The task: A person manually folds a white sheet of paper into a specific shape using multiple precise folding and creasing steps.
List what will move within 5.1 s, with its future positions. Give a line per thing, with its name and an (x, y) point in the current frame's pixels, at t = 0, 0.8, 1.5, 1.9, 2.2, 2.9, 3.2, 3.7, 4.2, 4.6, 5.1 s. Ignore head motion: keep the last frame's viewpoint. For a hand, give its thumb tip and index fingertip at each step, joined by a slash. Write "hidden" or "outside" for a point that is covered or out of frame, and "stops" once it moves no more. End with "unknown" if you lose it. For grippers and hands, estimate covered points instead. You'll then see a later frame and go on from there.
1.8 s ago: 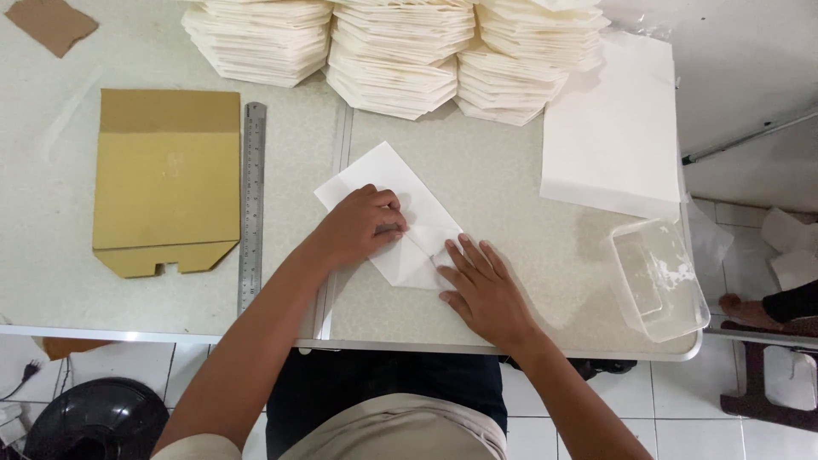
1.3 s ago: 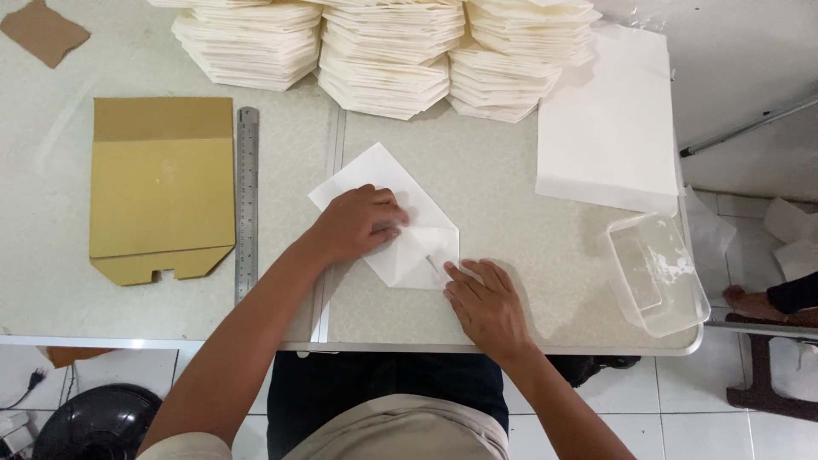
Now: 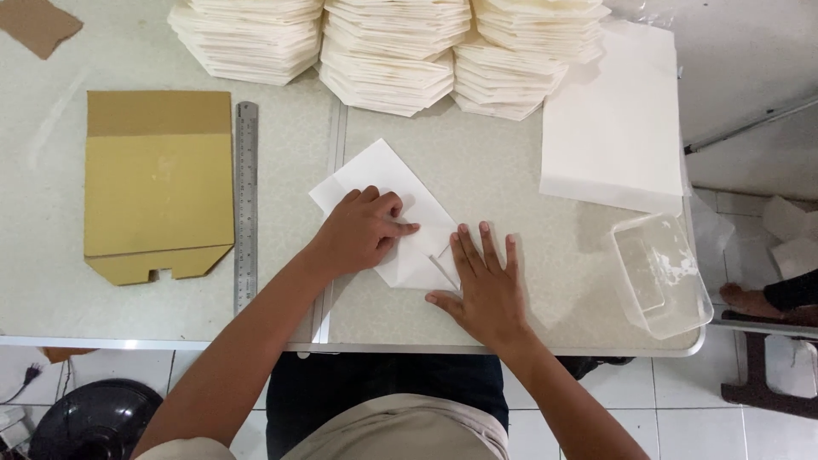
white folded paper bag: (389, 218) (391, 218) (387, 213) (388, 212) (390, 214) (391, 214) (392, 215) (384, 218) (393, 215) (403, 224) (408, 224)
left hand: (393, 235)/(412, 231) (395, 232)/(410, 227) (394, 229)/(404, 225) (394, 228)/(407, 223) (393, 228)/(407, 223) (395, 228)/(405, 215) (396, 248)/(386, 233) (397, 259)/(382, 248) (397, 256)/(392, 234) (397, 260)/(397, 229) (398, 247)/(393, 244)
right hand: (426, 296)/(452, 237) (439, 301)/(440, 274) (401, 334)/(388, 270) (401, 335)/(385, 273) (412, 333)/(395, 285) (437, 257)/(431, 221) (426, 259)/(429, 224) (418, 245)/(416, 226) (425, 241)/(424, 233) (426, 249)/(424, 244) (432, 251)/(427, 241)

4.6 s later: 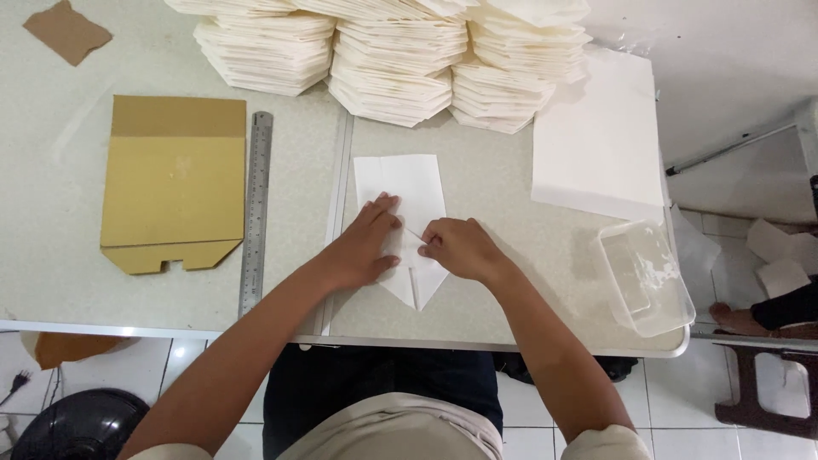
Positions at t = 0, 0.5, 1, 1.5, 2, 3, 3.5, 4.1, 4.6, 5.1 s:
white folded paper bag: (404, 225) (409, 225) (416, 216) stops
left hand: (398, 258)/(398, 230) (399, 246)/(395, 243) (403, 244)/(396, 238) (402, 241)/(397, 240) (409, 234)/(407, 232) (413, 245)/(412, 239) (415, 261)/(415, 257) (422, 258)/(411, 251) (411, 252)/(409, 246) (397, 246)/(412, 244)
right hand: (425, 249)/(424, 245) (431, 250)/(427, 241) (434, 245)/(430, 239) (440, 244)/(439, 242) (438, 241)/(438, 239) (439, 242)/(438, 243) (444, 253)/(442, 252) (431, 257)/(433, 255) (431, 259)/(433, 246) (437, 263)/(437, 249)

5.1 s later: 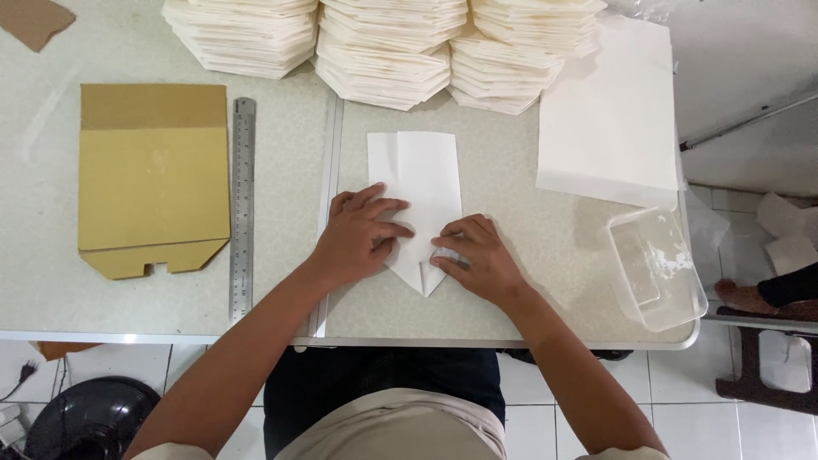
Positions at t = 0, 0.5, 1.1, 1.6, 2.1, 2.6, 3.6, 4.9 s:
white folded paper bag: (417, 206) (417, 205) (411, 202) (398, 175) stops
left hand: (393, 240)/(409, 238) (392, 245)/(412, 242) (397, 252)/(414, 245) (388, 224)/(405, 213) (385, 224)/(406, 211) (386, 230)/(406, 213) (402, 232)/(408, 213) (394, 238)/(410, 214)
right hand: (435, 258)/(435, 243) (434, 258)/(432, 248) (448, 272)/(436, 256) (422, 265)/(418, 238) (410, 260)/(404, 235) (410, 245)/(402, 232) (407, 254)/(410, 252) (417, 227)/(422, 228)

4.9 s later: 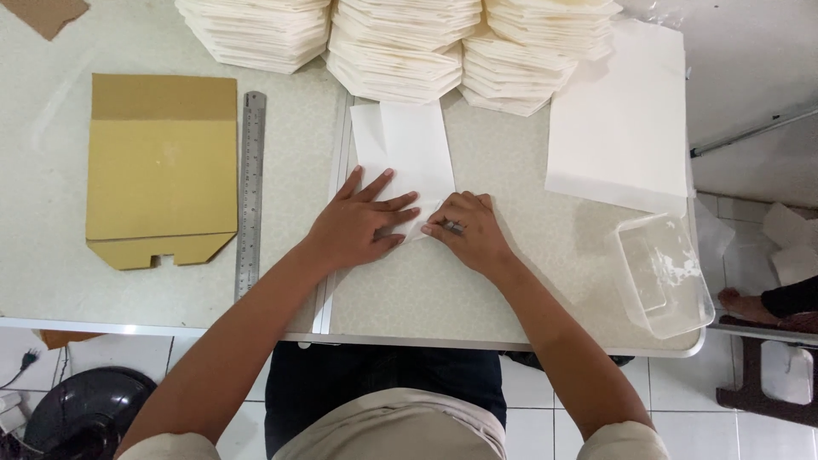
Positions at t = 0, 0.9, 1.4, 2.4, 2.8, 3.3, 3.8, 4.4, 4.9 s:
white folded paper bag: (405, 171) (405, 171) (405, 170) (406, 170) (404, 169) (404, 174) (414, 188) (424, 199) (426, 194)
left hand: (402, 237)/(418, 213) (397, 238)/(417, 213) (412, 235)/(417, 211) (422, 222)/(404, 183) (419, 223)/(407, 209) (415, 232)/(413, 221) (419, 267)/(433, 232) (398, 271)/(405, 258) (401, 260)/(398, 250)
right hand: (425, 226)/(430, 227) (428, 226)/(434, 229) (427, 225)/(433, 227) (434, 231)/(447, 206) (427, 222)/(428, 206) (436, 226)/(437, 224) (443, 255)/(442, 245) (446, 270)/(458, 250) (422, 252)/(425, 253)

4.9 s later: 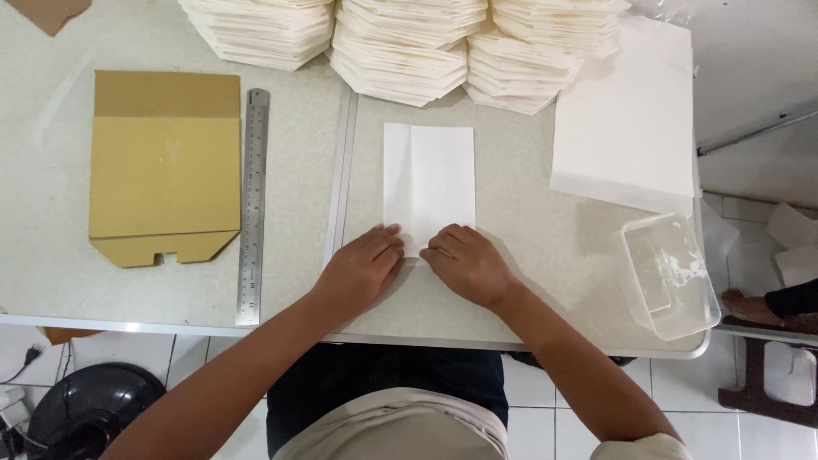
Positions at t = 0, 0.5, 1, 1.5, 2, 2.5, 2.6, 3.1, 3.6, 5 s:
left hand: (404, 261)/(401, 251) (403, 247)/(399, 239) (411, 234)/(405, 228) (418, 233)/(414, 229) (424, 239)/(424, 237) (427, 251)/(425, 240) (421, 250)/(423, 239) (421, 255)/(424, 241) (416, 261)/(425, 243) (409, 279)/(432, 267)
right hand: (425, 252)/(428, 254) (442, 243)/(437, 235) (458, 229)/(445, 226) (455, 238)/(444, 229) (439, 240)/(432, 227) (439, 240)/(433, 235) (438, 240)/(432, 234) (433, 245)/(429, 240) (434, 251)/(435, 247) (461, 272)/(437, 256)

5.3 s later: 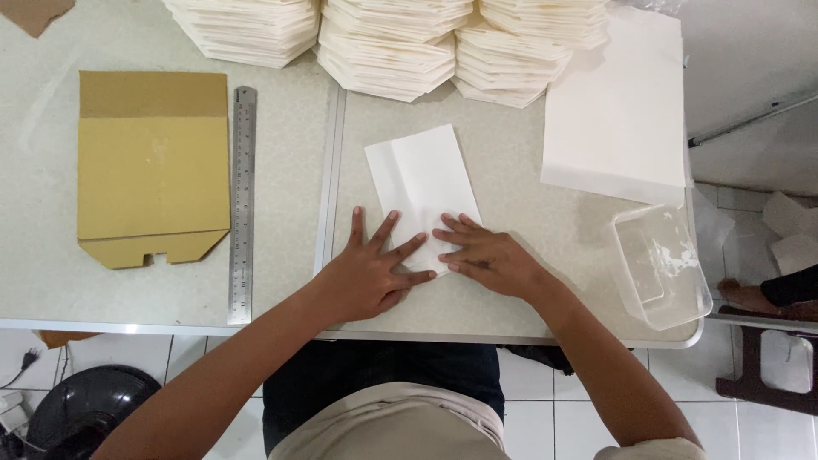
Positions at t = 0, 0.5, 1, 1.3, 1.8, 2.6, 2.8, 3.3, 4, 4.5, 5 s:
white folded paper bag: (426, 204) (426, 205) (436, 210) (434, 208) (426, 206) (429, 172) (440, 160) (448, 114) (449, 110) (454, 105) (462, 115)
left hand: (405, 290)/(434, 274) (416, 290)/(431, 265) (433, 296)/(423, 239) (433, 299)/(420, 237) (435, 301)/(421, 238) (395, 227)/(367, 191) (389, 200)/(369, 179) (394, 124)/(379, 116) (370, 112)/(371, 97) (400, 120)/(394, 117) (413, 138)/(403, 147)
right hand: (449, 266)/(433, 258) (444, 269)/(433, 220) (409, 325)/(421, 255) (409, 319)/(420, 246) (415, 171)/(431, 134) (466, 141)/(478, 137) (488, 131)/(487, 130) (521, 123)/(513, 126) (521, 122)/(511, 124) (490, 125)/(530, 105) (417, 157)/(423, 155)

